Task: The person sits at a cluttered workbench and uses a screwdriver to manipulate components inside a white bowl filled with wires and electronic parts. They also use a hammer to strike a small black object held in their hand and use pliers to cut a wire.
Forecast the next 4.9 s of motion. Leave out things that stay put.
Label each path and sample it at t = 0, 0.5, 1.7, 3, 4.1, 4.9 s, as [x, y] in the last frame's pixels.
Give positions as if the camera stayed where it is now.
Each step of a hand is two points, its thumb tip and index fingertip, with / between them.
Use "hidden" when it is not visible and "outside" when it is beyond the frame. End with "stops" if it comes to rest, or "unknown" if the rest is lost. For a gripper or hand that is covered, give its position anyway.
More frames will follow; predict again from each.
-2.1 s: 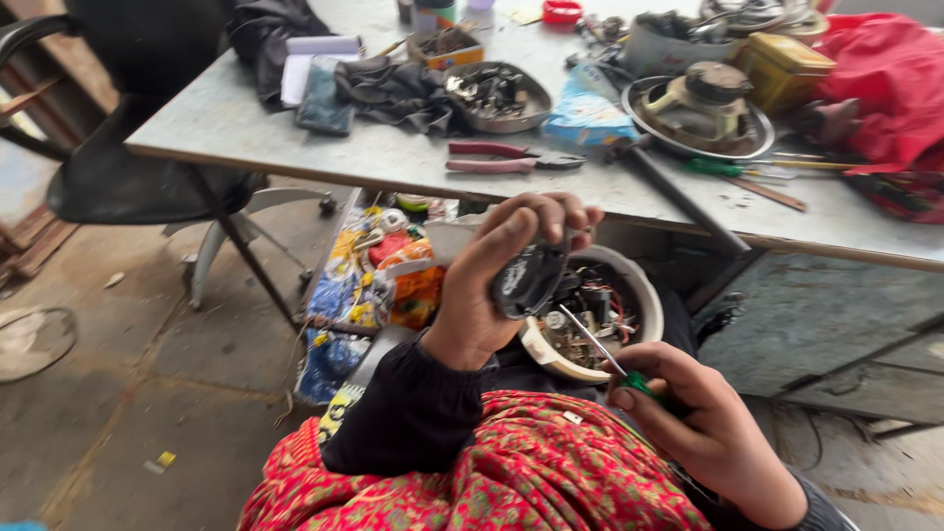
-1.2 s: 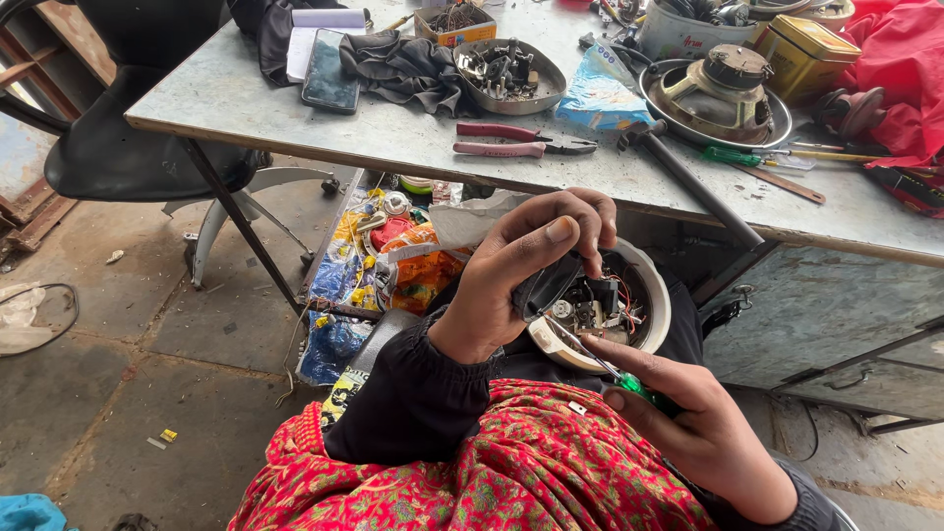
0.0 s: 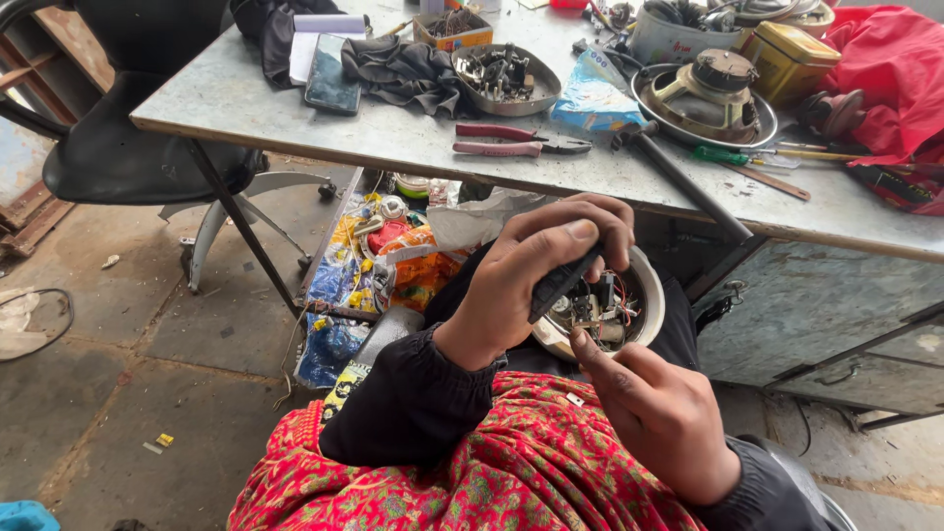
round black speaker-like part: [562, 282] [548, 254] [571, 280] [556, 300] [554, 258] [576, 279]
green-handled screwdriver: [587, 342] [631, 356] [636, 362] [612, 319] [637, 337] [674, 335]
left hand: [577, 231]/[610, 265] [530, 188]/[574, 209] [588, 300]/[596, 312] [599, 288]/[608, 290] [546, 204]/[579, 225] [566, 225]/[638, 224]
right hand: [593, 373]/[575, 333] [616, 371]/[608, 308] [635, 376]/[606, 326] [635, 356]/[608, 312] [614, 335]/[616, 287] [650, 335]/[664, 319]

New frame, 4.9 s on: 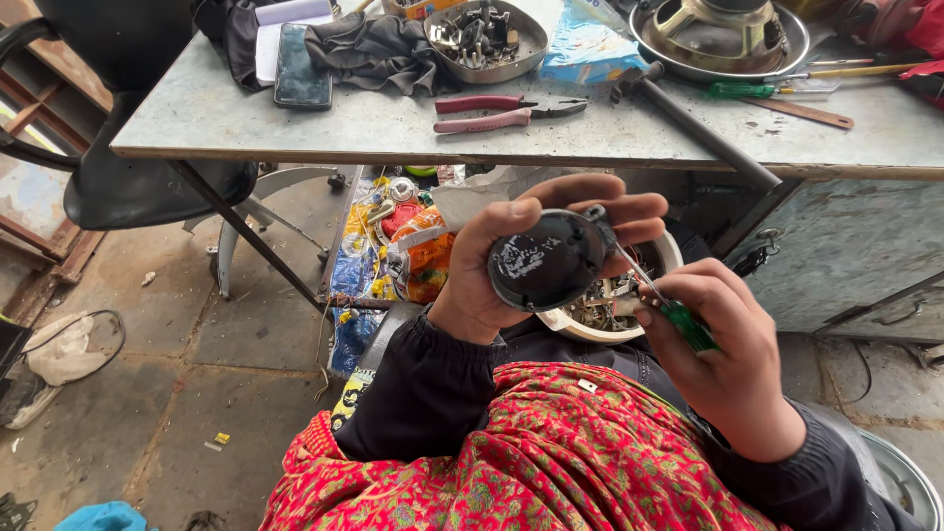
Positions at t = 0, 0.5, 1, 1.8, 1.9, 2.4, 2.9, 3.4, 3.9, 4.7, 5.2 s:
round black speaker-like part: [546, 260] [555, 269] [550, 262] [476, 195] [458, 173] [407, 63] [429, 49] hidden hidden hidden hidden
green-handled screwdriver: [671, 307] [627, 312] [714, 387] [710, 282] [726, 270] [701, 290] [679, 290] [642, 319] [638, 330] [647, 330] [694, 308]
small round silver motor: [562, 285] [562, 285] [562, 285] [562, 285] [562, 285] [562, 285] [562, 285] [562, 285] [562, 285] [569, 242] [552, 241]
left hand: [525, 202]/[613, 189] [539, 221]/[629, 212] [534, 215]/[616, 204] [450, 158]/[482, 138] [425, 151]/[469, 125] [395, 52]/[380, 34] [435, 43]/[406, 26] [569, 202]/[572, 184] [571, 265]/[568, 248] [561, 235]/[566, 226] [575, 315]/[573, 310]
right hand: [645, 308]/[657, 291] [627, 331]/[625, 292] [674, 368]/[687, 328] [683, 279]/[691, 253] [697, 266]/[707, 238] [687, 300]/[693, 276] [674, 298]/[673, 282] [653, 333]/[645, 319] [649, 347]/[644, 328] [658, 348]/[643, 324] [682, 315]/[681, 306]

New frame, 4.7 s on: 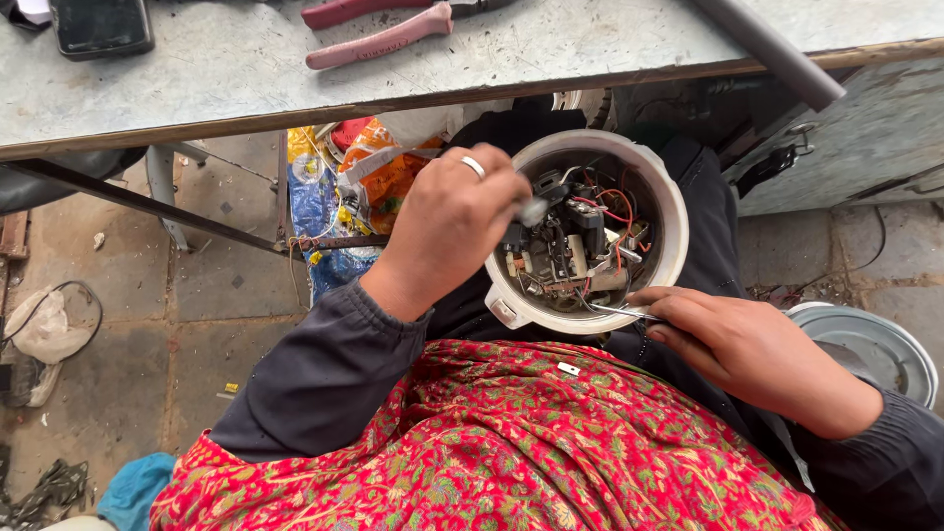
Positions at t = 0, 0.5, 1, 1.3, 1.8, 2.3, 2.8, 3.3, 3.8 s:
green-handled screwdriver: [643, 314] [707, 282] [705, 282] [704, 284] [696, 286] [692, 284] [612, 305] [648, 279] [656, 275]
short piece of thin wire: hidden hidden hidden hidden hidden [554, 272] [562, 264] [589, 280] [598, 274]
small round silver motor: [531, 212] [509, 209] stops
left hand: [518, 207]/[523, 193] [549, 299]/[547, 292] [547, 264]/[537, 248] [550, 247]/[534, 237] [524, 288]/[532, 288] [537, 270]/[538, 261] [542, 240]/[555, 248] [562, 264]/[578, 269] [563, 268]/[576, 265]
right hand: [657, 339]/[637, 304] [690, 293]/[689, 277] [688, 294]/[688, 274] [687, 296]/[689, 274] [681, 298]/[682, 277] [683, 300]/[682, 276] [620, 325]/[617, 294] [605, 288]/[597, 272] [632, 286]/[619, 280]

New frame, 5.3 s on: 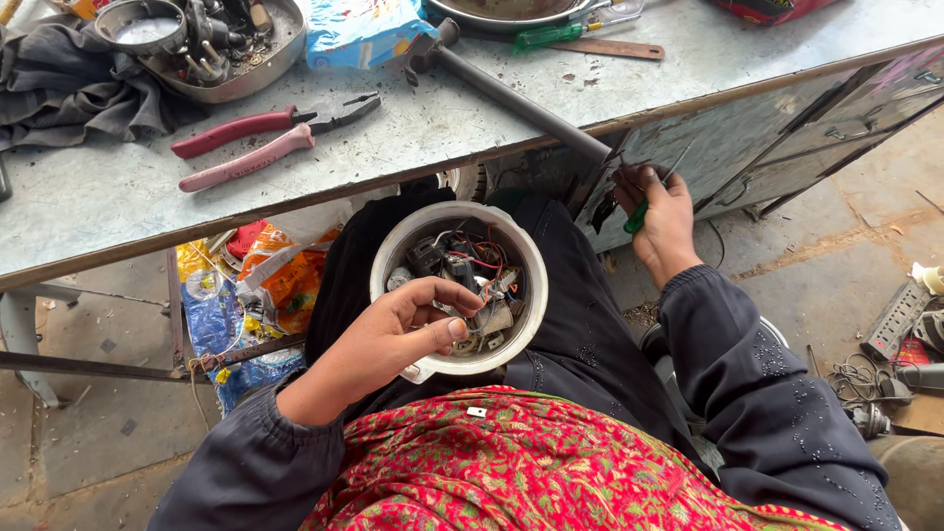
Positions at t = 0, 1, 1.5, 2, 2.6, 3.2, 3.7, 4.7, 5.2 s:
green-handled screwdriver: [646, 207] [645, 206] [665, 208] [649, 201] [575, 244] [480, 300] [472, 308] [433, 297] [423, 299]
short piece of thin wire: [625, 167] [623, 169] [634, 173] [616, 163] [508, 293] hidden hidden [605, 178] [611, 195]
left hand: [461, 328]/[476, 307] [460, 332]/[476, 311] [461, 332]/[477, 312] [467, 336]/[482, 315] [485, 315]/[505, 286] [448, 280]/[481, 275] [424, 279]/[465, 266] [391, 259]/[434, 256] [397, 259]/[436, 253]
right hand: [648, 169]/[646, 169] [648, 170]/[645, 166] [667, 171]/[663, 170] [645, 163]/[637, 164] [522, 303]/[518, 302] [510, 325]/[487, 267] [489, 327]/[472, 267] [612, 184]/[608, 176] [632, 199]/[622, 199]

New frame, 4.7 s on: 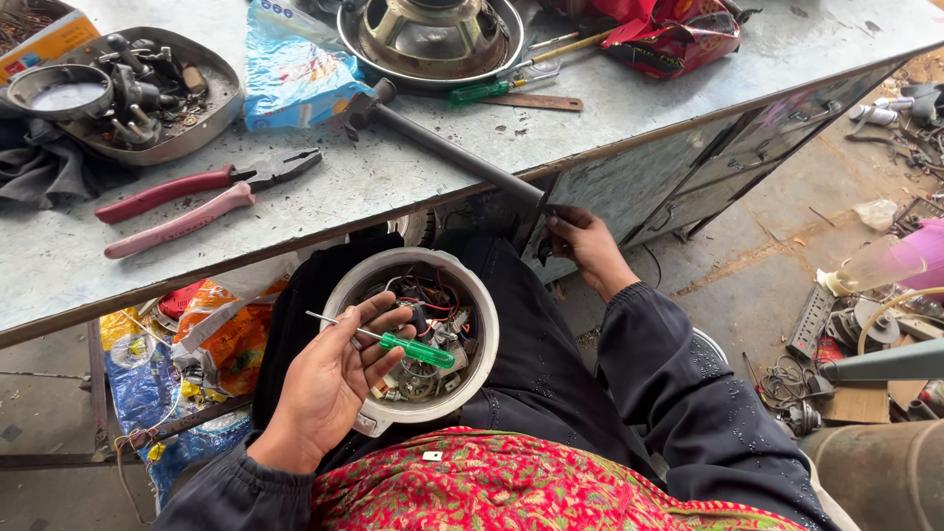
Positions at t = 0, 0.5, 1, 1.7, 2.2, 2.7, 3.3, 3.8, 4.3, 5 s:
green-handled screwdriver: [391, 342] [381, 345] [401, 408] [407, 407] [395, 393] [414, 393] [418, 377] [416, 377] [432, 364] [441, 369]
short piece of thin wire: [549, 211] [555, 227] [484, 355] [475, 357] [473, 359] [569, 212] [546, 215] [539, 217] [539, 219] [557, 212]
left hand: [345, 308]/[389, 300] [351, 307]/[390, 298] [446, 375]/[457, 350] [445, 374]/[457, 365] [446, 380]/[454, 363] [415, 362]/[430, 334] [407, 370]/[428, 336] [401, 369]/[421, 353] [413, 394]/[430, 369] [432, 387]/[441, 353]
right hand: [555, 217]/[551, 209] [574, 230]/[565, 231] [514, 342]/[504, 353] [498, 355]/[485, 357] [493, 367]/[480, 346] [574, 217]/[577, 216] [539, 224]/[543, 213] [531, 221]/[539, 203] [535, 223]/[538, 214] [558, 224]/[557, 222]

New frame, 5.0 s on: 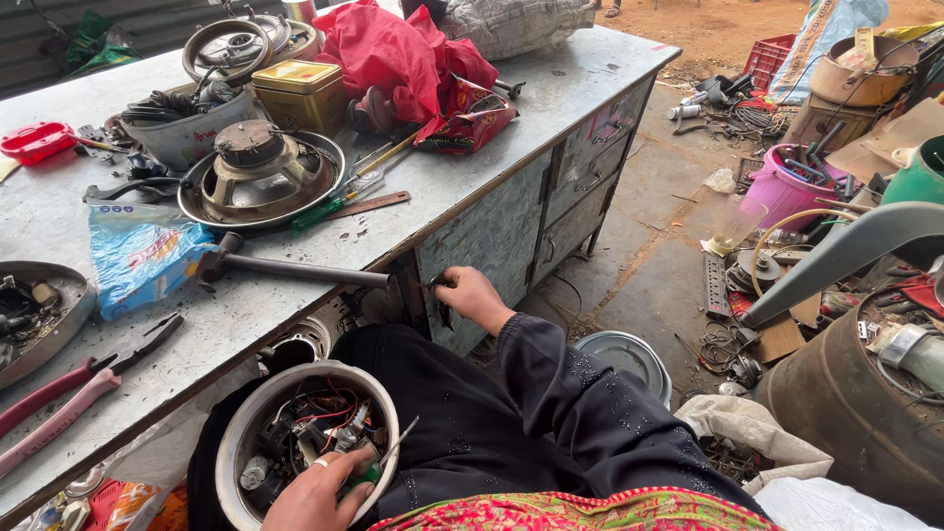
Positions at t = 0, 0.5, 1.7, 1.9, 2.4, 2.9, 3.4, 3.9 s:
green-handled screwdriver: [375, 468] [345, 471] [321, 477] [316, 485] [343, 468] [348, 468] [357, 458] [356, 460]
short piece of thin wire: [435, 282] [435, 281] [440, 276] [446, 270] [446, 274] [440, 288] [462, 259] [426, 294]
left hand: [370, 489]/[370, 452] [354, 475]/[344, 454] [338, 477]/[323, 467] [339, 477]/[320, 476] [338, 484]/[327, 456] [371, 495]/[366, 469] [377, 510]/[378, 485] [374, 505]/[377, 482]
right hand: [439, 291]/[440, 289] [434, 288]/[435, 286] [442, 283]/[442, 273] [449, 274]/[453, 265] [443, 282]/[448, 276] [440, 295]/[444, 291] [463, 267]/[463, 267] [419, 302]/[422, 299]

